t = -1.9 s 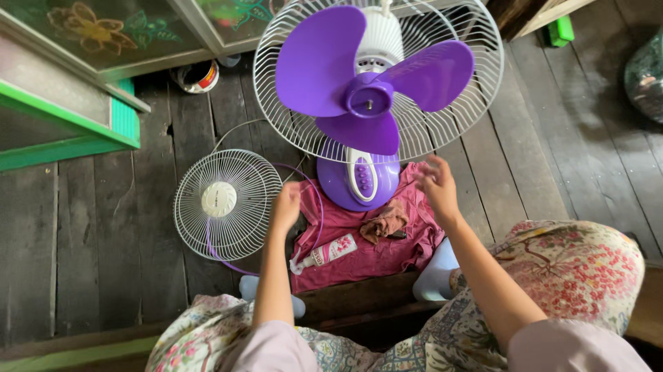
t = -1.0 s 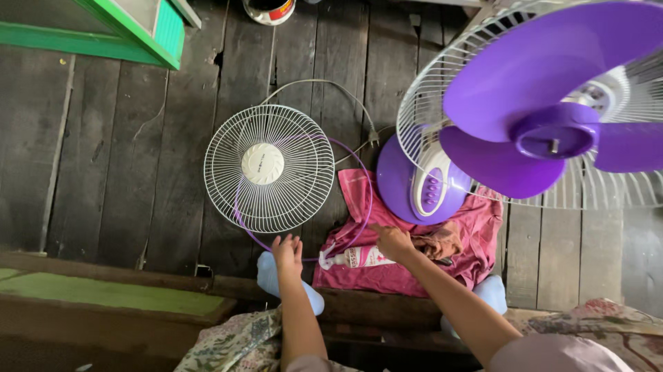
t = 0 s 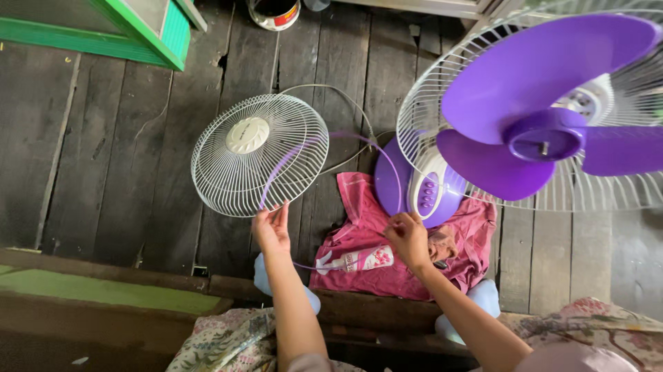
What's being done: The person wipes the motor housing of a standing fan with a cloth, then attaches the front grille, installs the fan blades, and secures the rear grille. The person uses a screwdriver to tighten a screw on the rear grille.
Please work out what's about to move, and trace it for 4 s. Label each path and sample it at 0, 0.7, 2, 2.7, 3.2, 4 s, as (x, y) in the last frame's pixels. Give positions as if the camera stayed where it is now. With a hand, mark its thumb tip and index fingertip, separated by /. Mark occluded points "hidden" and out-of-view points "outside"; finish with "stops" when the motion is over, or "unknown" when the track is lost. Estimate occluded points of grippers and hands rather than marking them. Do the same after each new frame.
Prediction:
white wire fan grille: (259, 154) (266, 165) stops
purple plastic rim ring: (330, 203) (404, 270) (353, 244) (371, 247) (377, 249) (379, 258)
dark-handled screwdriver: (439, 266) (439, 266) (439, 266) (439, 266) (430, 274) outside
left hand: (266, 208)/(269, 204) (273, 232)/(276, 224) (303, 232)/(319, 232) (349, 236)/(361, 234) (355, 238)/(367, 236) (389, 294)/(395, 290)
right hand: (391, 230)/(394, 223) (472, 286)/(470, 269) (428, 272)/(429, 258) (423, 267)/(422, 258) (415, 277)/(414, 261) (562, 347)/(554, 330)

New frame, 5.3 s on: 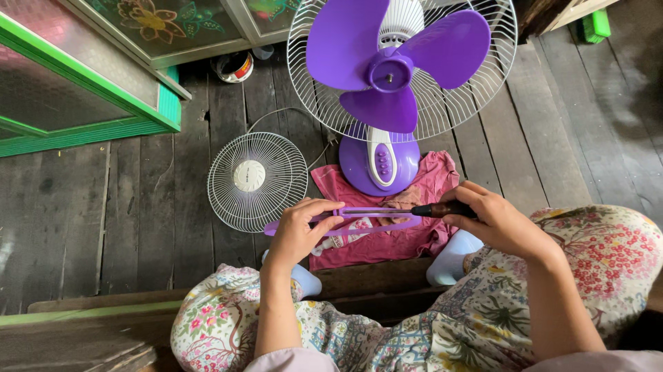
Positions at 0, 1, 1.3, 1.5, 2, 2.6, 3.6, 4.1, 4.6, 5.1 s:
purple plastic rim ring: (344, 221) (351, 221) (351, 222) (352, 221) (352, 224) (350, 227) (350, 230) (350, 233) (350, 234) (339, 229)
right hand: (445, 219)/(446, 205) (444, 217)/(445, 199) (444, 219)/(444, 200) (445, 219)/(444, 200) (445, 220)/(443, 198) (450, 230)/(451, 208) (449, 233)/(450, 214) (450, 219)/(449, 215) (446, 225)/(446, 222) (442, 205)/(434, 213)

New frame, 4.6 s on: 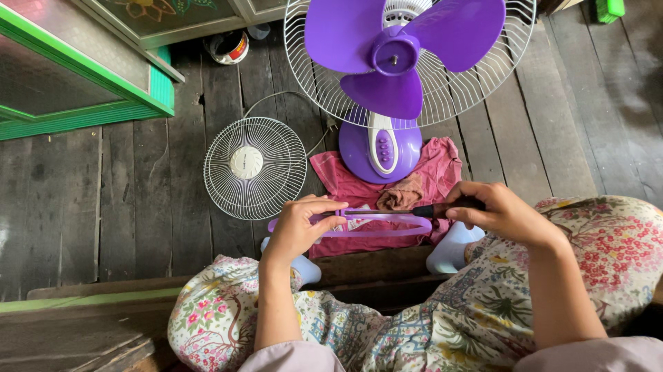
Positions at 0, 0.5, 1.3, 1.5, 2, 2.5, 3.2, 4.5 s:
purple plastic rim ring: (350, 223) (339, 218) (320, 207) (323, 203) (361, 170) (418, 57) (416, 37) (384, 52)
dark-handled screwdriver: (422, 212) (423, 199) (381, 204) (381, 203) (386, 219) stops
left hand: (344, 221)/(344, 204) (333, 215)/(334, 199) (317, 205)/(315, 192) (322, 201)/(321, 188) (315, 146)/(314, 133) (314, 2)/outside outside (300, 102)/(300, 99)
right hand: (449, 215)/(450, 212) (445, 195)/(437, 202) (389, 219)/(386, 196) (386, 213)/(380, 201) (435, 174)/(427, 168) (528, 75)/(517, 73) (520, 69)/(519, 62) (463, 113)/(470, 100)

